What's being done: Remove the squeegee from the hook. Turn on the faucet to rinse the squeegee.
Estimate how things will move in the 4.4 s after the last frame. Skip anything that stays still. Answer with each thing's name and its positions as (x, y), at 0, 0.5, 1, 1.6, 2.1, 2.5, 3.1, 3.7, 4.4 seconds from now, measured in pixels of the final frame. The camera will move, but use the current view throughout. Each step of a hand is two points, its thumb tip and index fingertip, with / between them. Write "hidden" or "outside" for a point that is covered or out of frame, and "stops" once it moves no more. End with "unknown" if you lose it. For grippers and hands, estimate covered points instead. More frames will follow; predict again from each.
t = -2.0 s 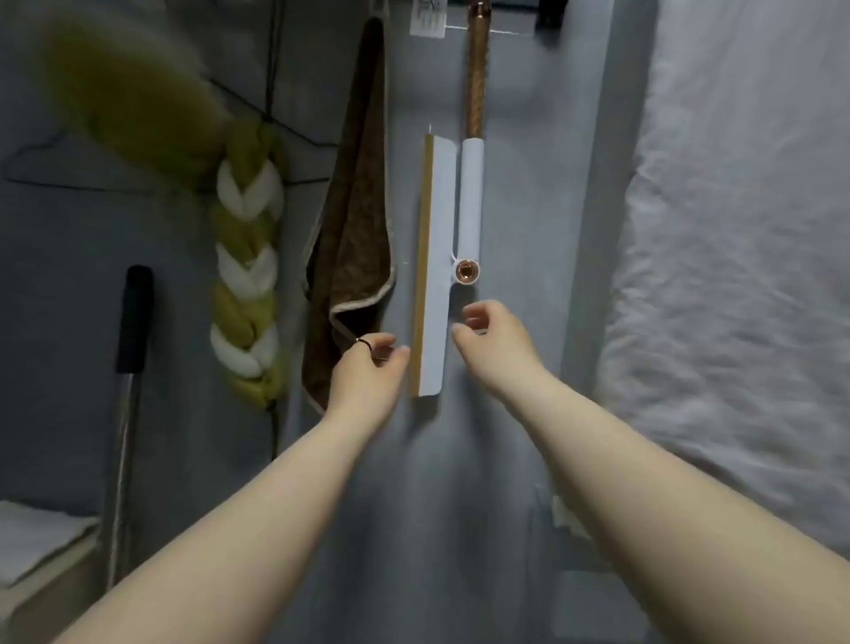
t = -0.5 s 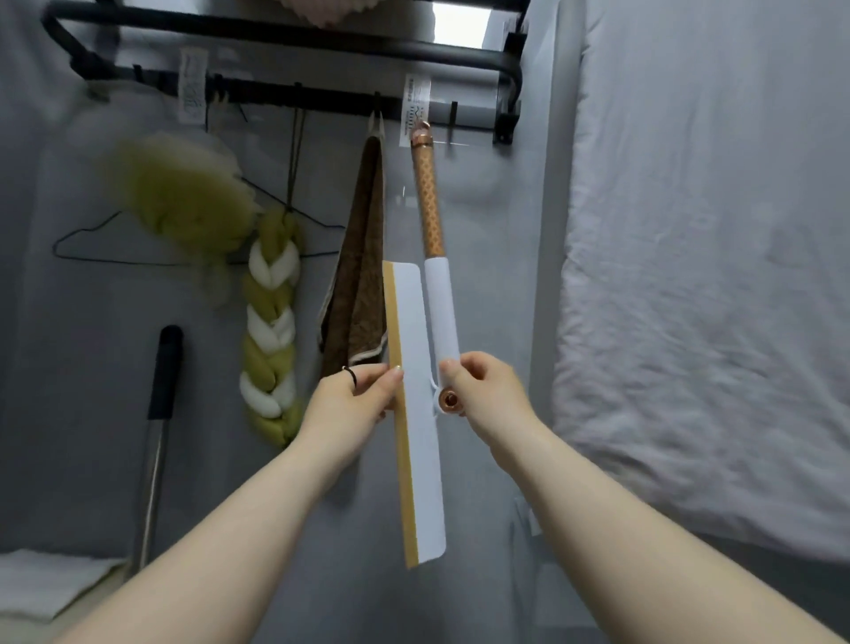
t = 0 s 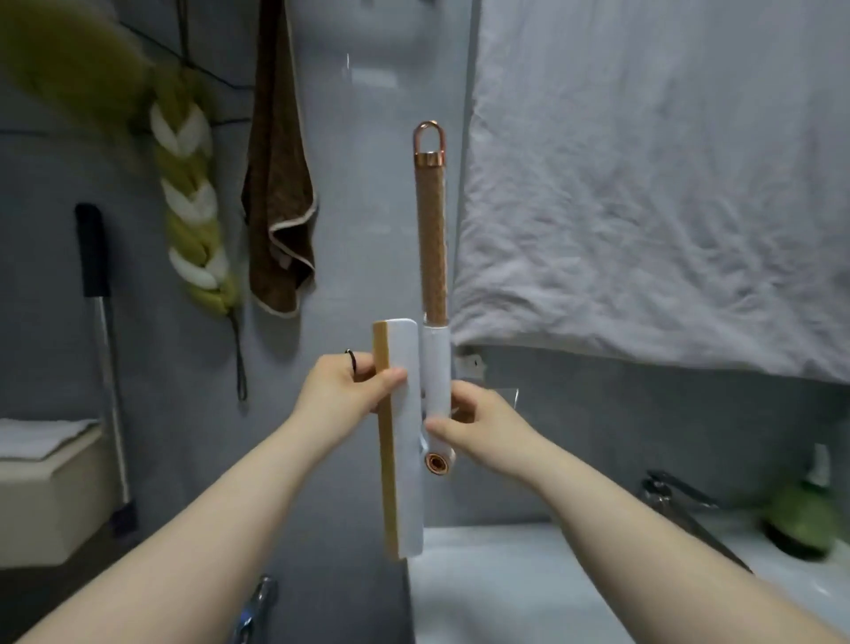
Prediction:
white and copper squeegee: (437, 392) (729, 573) outside outside outside (759, 633) outside outside outside
left hand: (403, 362)/(406, 378) (684, 557)/(733, 598) outside (782, 595)/(774, 613) (742, 612)/(758, 629) (642, 546)/(664, 555) (694, 592)/(684, 602) (713, 494)/(740, 520) (707, 489)/(730, 510)
right hand: (419, 417)/(407, 397) (739, 599)/(723, 581) outside (812, 558)/(827, 521) (783, 629)/(775, 594) outside outside/(834, 637) outside outside

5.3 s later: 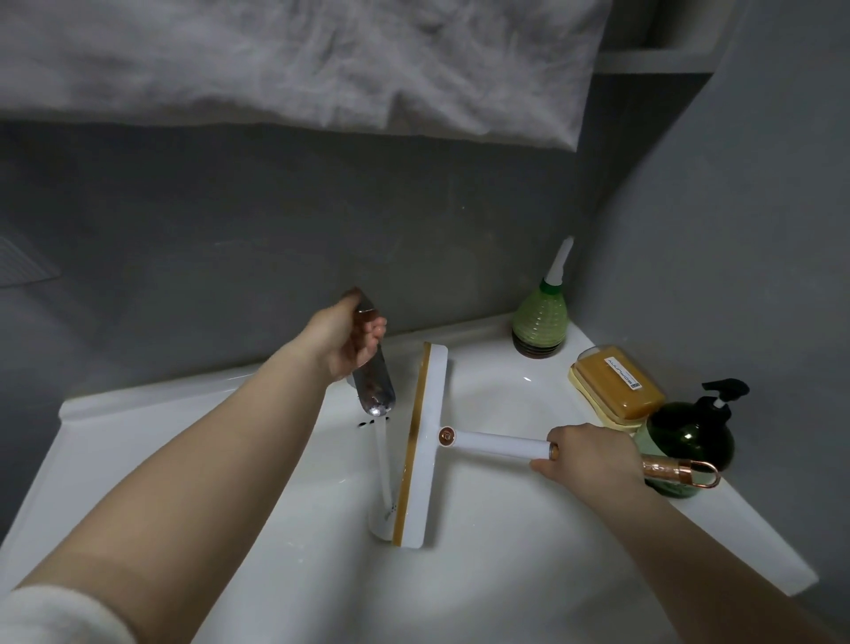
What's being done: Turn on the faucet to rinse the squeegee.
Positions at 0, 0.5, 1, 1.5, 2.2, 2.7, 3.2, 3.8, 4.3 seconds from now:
white and copper squeegee: (490, 444) (494, 434) (498, 439) (494, 436) (496, 429) (500, 419) (493, 414) (493, 421) (487, 425)
left hand: (361, 288)/(380, 315) (372, 307)/(377, 318) (371, 312)/(375, 316) (370, 302)/(374, 309) (372, 303)/(379, 317) (323, 435)/(340, 447) (384, 442)/(397, 463) (390, 443)/(402, 467) (391, 440)/(392, 468)
right hand: (527, 448)/(545, 441) (533, 441)/(551, 437) (533, 447)/(552, 441) (531, 446)/(549, 438) (531, 440)/(551, 433) (535, 434)/(554, 432) (525, 427)/(546, 431) (526, 434)/(548, 437) (520, 437)/(543, 437)

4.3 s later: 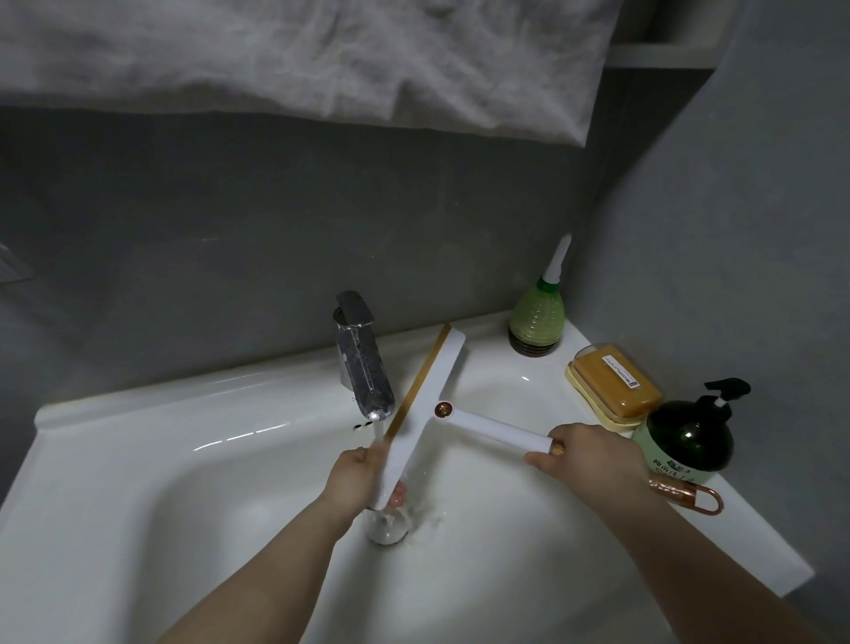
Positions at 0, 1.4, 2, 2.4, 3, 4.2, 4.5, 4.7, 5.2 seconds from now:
white and copper squeegee: (487, 426) (488, 436) (470, 451) (473, 456) (473, 462) (472, 499) (470, 503) (475, 511) (490, 502)
left hand: (389, 444)/(392, 473) (403, 455)/(413, 477) (412, 431)/(413, 448) (406, 436)/(413, 456) (392, 435)/(396, 470) (406, 448)/(404, 466) (396, 441)/(394, 465) (402, 438)/(399, 462) (404, 436)/(394, 461)
right hand: (522, 438)/(544, 438) (502, 440)/(508, 433) (487, 456)/(490, 440) (487, 461)/(490, 448) (487, 466)/(492, 454) (483, 502)/(477, 496) (482, 503)/(475, 495) (485, 512)/(478, 500) (502, 499)/(493, 485)

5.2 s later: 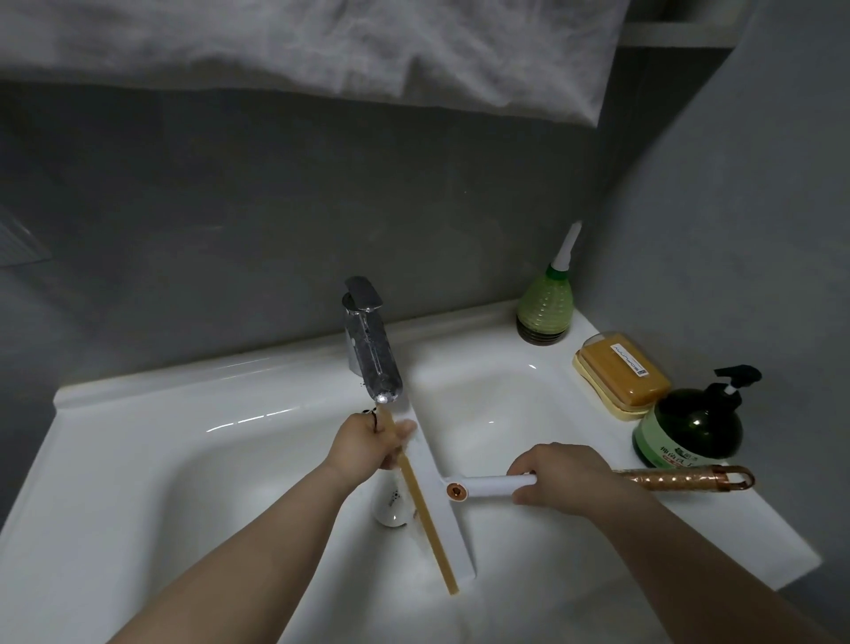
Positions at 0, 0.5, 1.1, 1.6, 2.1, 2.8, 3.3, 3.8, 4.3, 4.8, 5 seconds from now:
white and copper squeegee: (495, 486) (493, 482) (499, 423) (514, 437) (508, 429) (496, 421) (485, 427) (479, 428) (477, 427) (473, 434) (473, 433)
left hand: (411, 420)/(401, 444) (401, 407)/(389, 426) (405, 415)/(412, 426) (416, 449)/(417, 470) (413, 441)/(408, 414) (398, 434)/(371, 460) (385, 411)/(364, 444) (413, 445)/(408, 437) (410, 417)/(389, 440) (402, 407)/(396, 444) (398, 400)/(395, 443)
right hand: (508, 483)/(499, 470) (503, 476)/(495, 463) (506, 424)/(529, 426) (516, 447)/(532, 446) (507, 440)/(521, 431) (497, 426)/(508, 419) (487, 431)/(496, 421) (483, 432)/(489, 419) stops

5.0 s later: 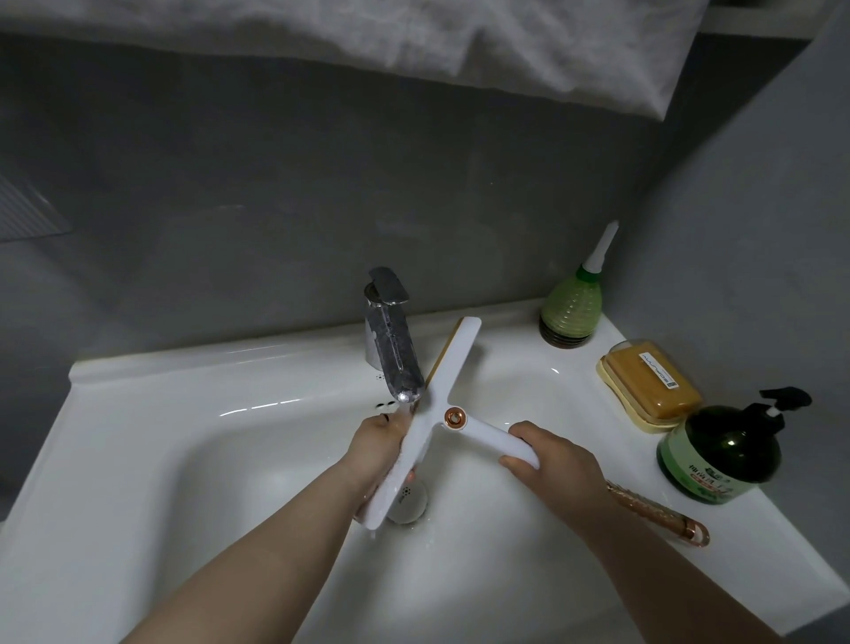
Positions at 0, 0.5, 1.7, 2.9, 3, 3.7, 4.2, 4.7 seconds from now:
white and copper squeegee: (494, 438) (491, 438) (476, 485) (476, 521) (473, 523) (487, 527) (534, 468) (511, 440)
left hand: (418, 398)/(413, 443) (433, 411)/(421, 436) (423, 412)/(421, 428) (426, 393)/(423, 428) (429, 393)/(419, 427) (415, 385)/(431, 428) (445, 476)/(462, 454) (415, 455)/(419, 460)
right hand: (498, 440)/(503, 422) (497, 442)/(503, 429) (488, 500)/(483, 484) (493, 529)/(483, 512) (489, 533)/(479, 515) (500, 538)/(496, 517) (557, 465)/(561, 463) (511, 457)/(528, 452)

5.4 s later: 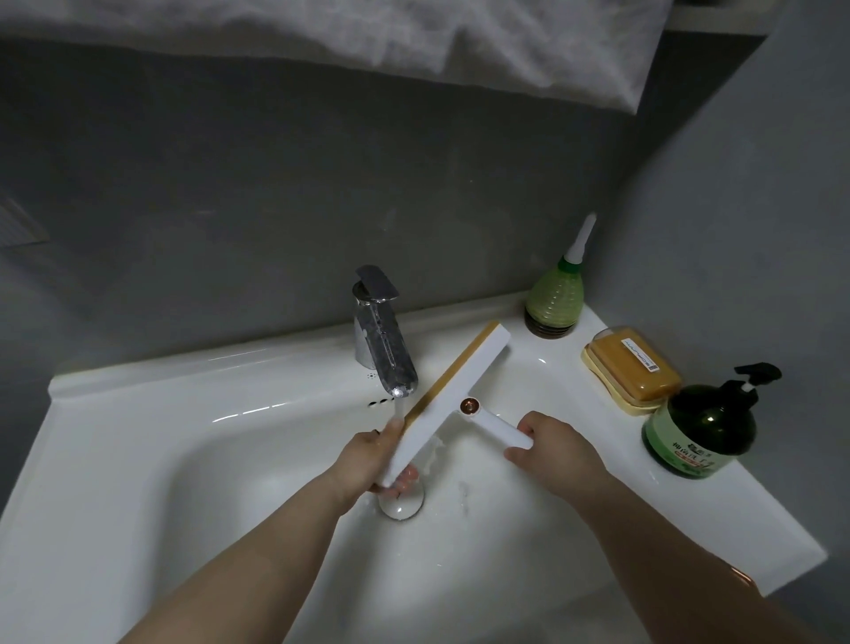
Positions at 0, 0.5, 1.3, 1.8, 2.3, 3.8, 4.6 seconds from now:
white and copper squeegee: (501, 429) (476, 456) (459, 481) (495, 474) (441, 456) (357, 426) (326, 450)
left hand: (403, 412)/(416, 455) (398, 424)/(404, 469) (404, 446)/(406, 441) (428, 423)/(429, 434) (363, 427)/(365, 430) (297, 415)/(298, 425) (250, 435)/(253, 454)
right hand: (502, 441)/(515, 435) (482, 466)/(492, 459) (476, 488)/(479, 478) (519, 478)/(503, 464) (464, 451)/(444, 441) (399, 400)/(408, 416) (419, 409)/(437, 447)

